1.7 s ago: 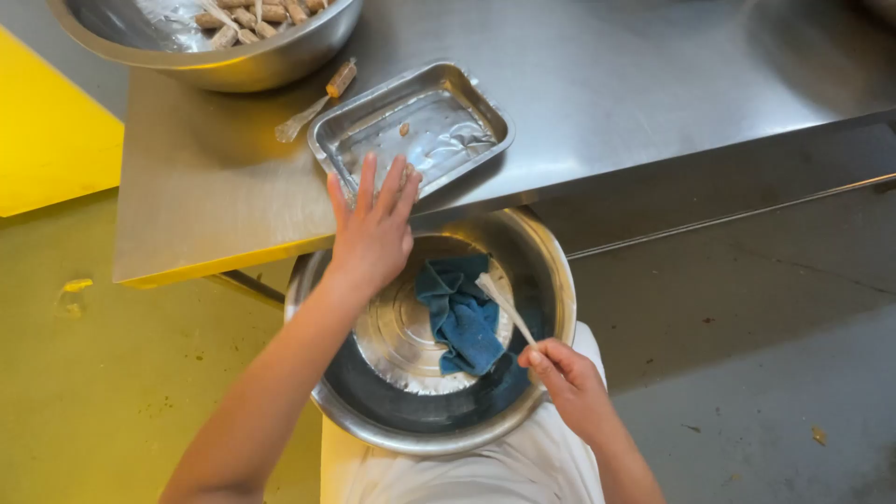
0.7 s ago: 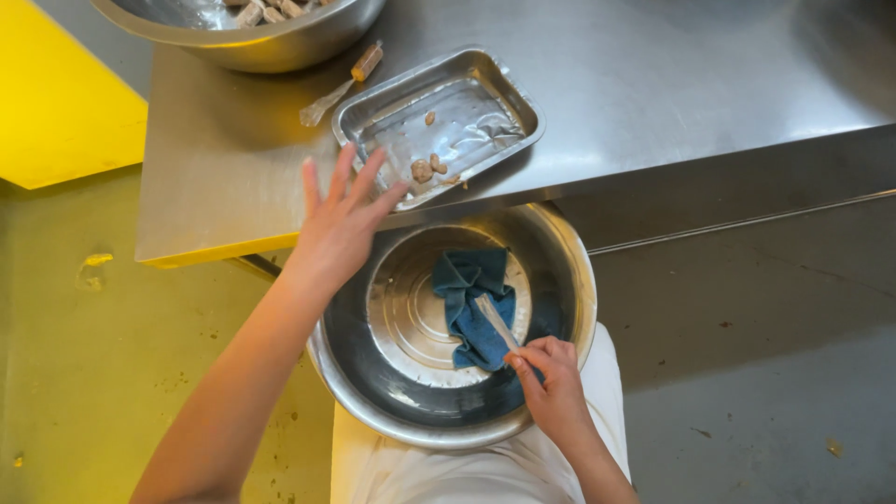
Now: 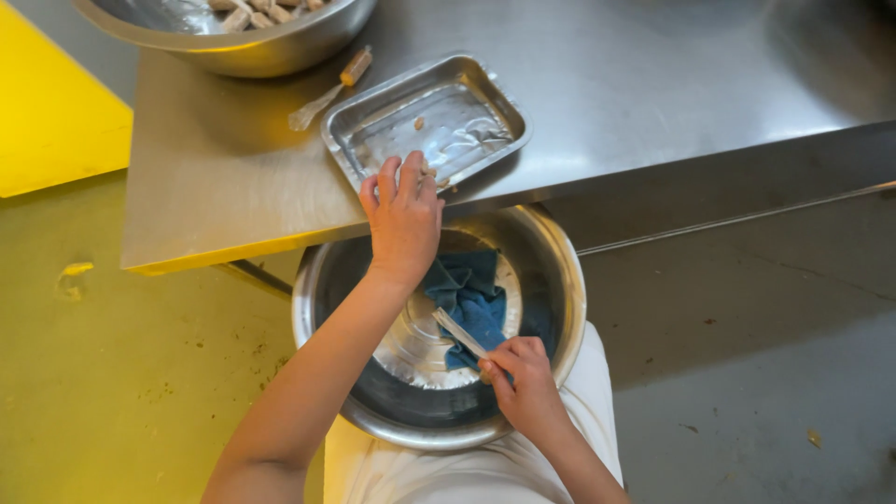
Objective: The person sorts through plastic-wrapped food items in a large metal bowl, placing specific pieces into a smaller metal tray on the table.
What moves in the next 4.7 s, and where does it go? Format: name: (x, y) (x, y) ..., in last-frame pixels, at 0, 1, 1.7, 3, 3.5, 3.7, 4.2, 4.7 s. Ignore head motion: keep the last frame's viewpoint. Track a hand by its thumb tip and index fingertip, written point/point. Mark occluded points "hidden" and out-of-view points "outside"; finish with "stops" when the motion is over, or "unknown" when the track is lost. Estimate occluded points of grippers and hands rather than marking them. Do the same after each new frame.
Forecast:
plastic-wrapped sausage: (487, 367) (502, 359) (505, 329) (445, 316) (492, 337) (511, 350) (478, 356) (506, 354)
left hand: (432, 200)/(427, 177) (417, 274)/(438, 233) (456, 293)/(449, 274) unknown
right hand: (486, 363)/(482, 365) (495, 355)/(488, 355) (504, 334)/(496, 339) (449, 315)/(450, 327) (500, 337)/(501, 346) (511, 331)/(507, 333) (488, 359)/(489, 359) (509, 349)/(504, 349)

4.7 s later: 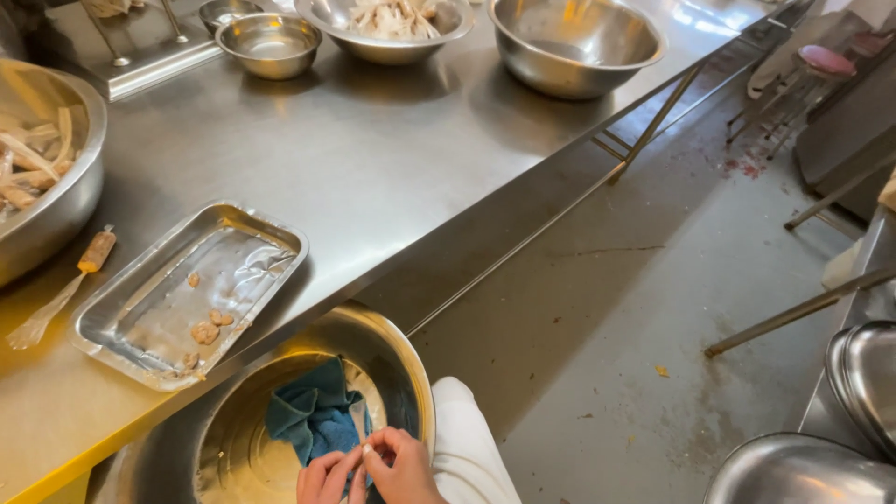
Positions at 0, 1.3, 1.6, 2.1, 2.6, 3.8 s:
blue cloth: (316, 413) (316, 413) (328, 425) (357, 425) (346, 444) (352, 444)
plastic-wrapped sausage: (367, 455) outside (387, 453) (364, 425) (385, 449) hidden
left hand: (363, 464)/(362, 448) (344, 467)/(351, 460) (340, 442)/(334, 425) (354, 422)/(346, 411) (368, 442)/(342, 401) (334, 452)/(340, 439)
right hand: (367, 448)/(364, 450) (361, 478)/(355, 484) (383, 419)/(374, 426) (370, 433)/(362, 439) (389, 421)/(378, 421) (358, 452)/(355, 436)

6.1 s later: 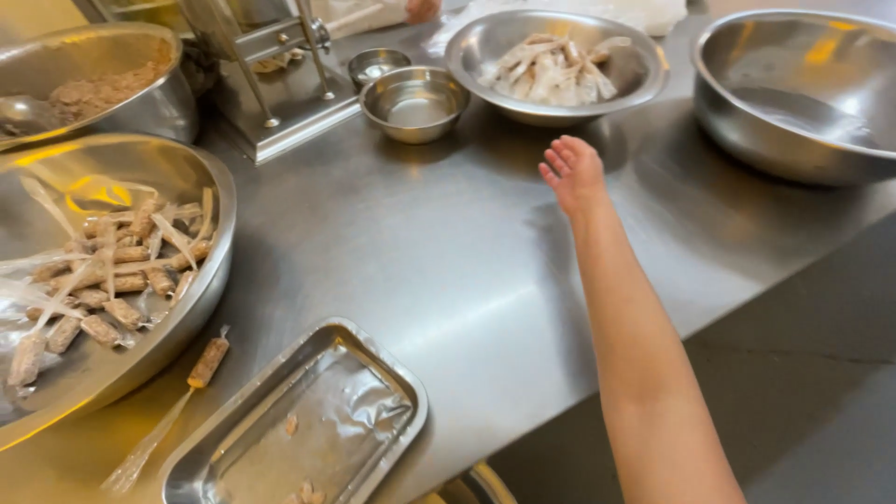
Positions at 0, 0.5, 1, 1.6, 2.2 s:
shallow wide-rimmed steel bowl: (556, 66) (556, 66) (594, 139) (667, 315) (684, 381)
pile of plastic-wrapped sausages: (552, 71) (552, 71) (571, 145) (616, 339) (606, 387)
right hand: (560, 140)/(563, 137) (580, 122)/(589, 123) (617, 182)/(641, 198) (819, 440)/(813, 411) (894, 503)/outside

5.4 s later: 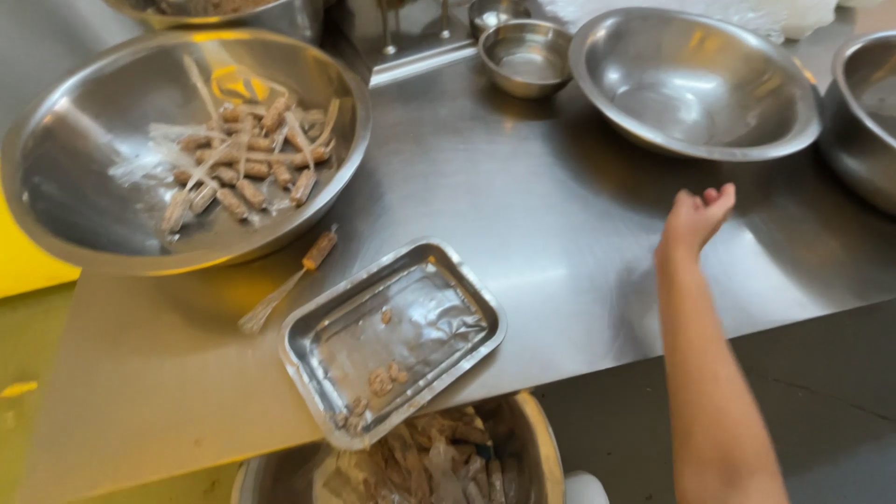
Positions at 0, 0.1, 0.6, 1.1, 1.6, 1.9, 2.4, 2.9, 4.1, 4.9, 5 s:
pile of plastic-wrapped sausages: (420, 459) (420, 459) (420, 459) (412, 503) outside stops
right hand: (687, 200)/(727, 194) (638, 263)/(680, 242) outside outside outside outside outside outside outside outside outside

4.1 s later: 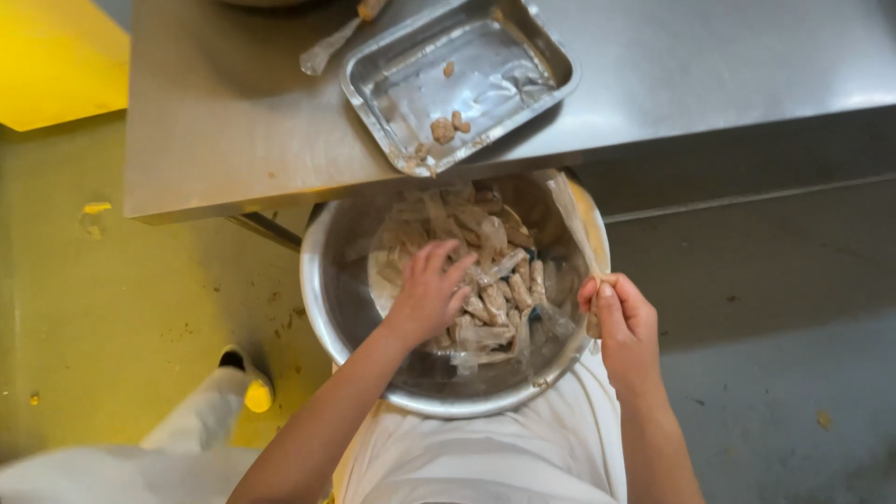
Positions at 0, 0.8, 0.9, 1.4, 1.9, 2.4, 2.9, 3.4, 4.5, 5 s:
plastic-wrapped sausage: (596, 311) (517, 301) (505, 301) (487, 287) (470, 317) (474, 333) (469, 340) (472, 345) hidden hidden
left hand: (470, 290)/(475, 252) (526, 293)/(529, 315) (510, 291)/(511, 322) (506, 332)/(511, 343) (465, 319)/(468, 295) (466, 334)/(466, 333) (463, 331)/(471, 327) (461, 304)/(465, 306) (433, 240)/(445, 227) (475, 293)/(498, 271)
right hand: (604, 285)/(579, 298) (524, 323)/(518, 294) (517, 319)/(504, 309) (514, 290)/(510, 286) (480, 315)/(476, 311) (485, 331)/(478, 322) (473, 332)/(475, 329) (474, 320)/(464, 325) (503, 293)/(498, 281) (484, 323)/(471, 296)

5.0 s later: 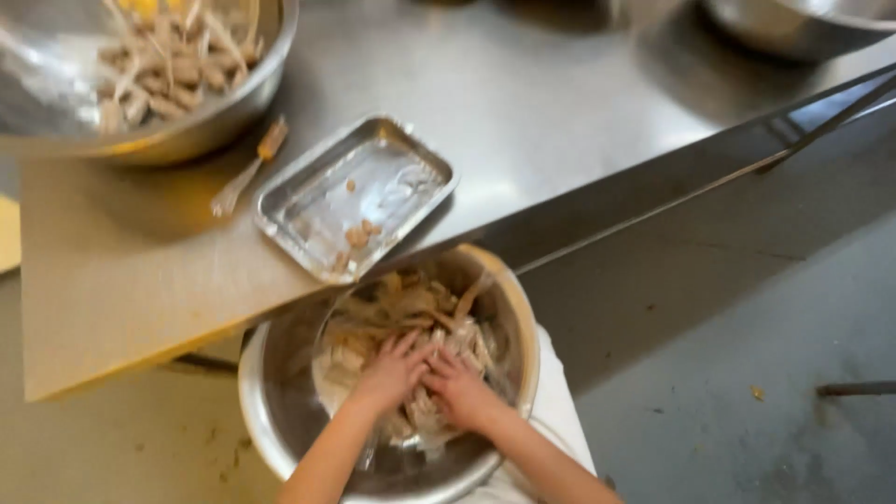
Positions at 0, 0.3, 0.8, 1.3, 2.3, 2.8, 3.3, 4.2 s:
plastic-wrapped sausage: hidden hidden hidden (453, 324) (437, 349) (413, 399) (423, 422) (437, 412)
pile of plastic-wrapped sausages: (413, 357) (410, 369) (400, 367) stops
left hand: (421, 375)/(437, 348) (372, 338)/(371, 313) (379, 389)/(382, 364) (356, 367)/(368, 355) (123, 81)/(127, 98) (387, 306)/(398, 324) (337, 323)/(348, 334) (433, 408)/(437, 377)
right hand: (438, 402)/(419, 379) (466, 376)/(455, 358) (452, 323)/(447, 306) (450, 318)/(440, 314) (446, 322)/(431, 338) (420, 352)/(415, 359) (414, 384)/(416, 400) (431, 400)/(430, 411)

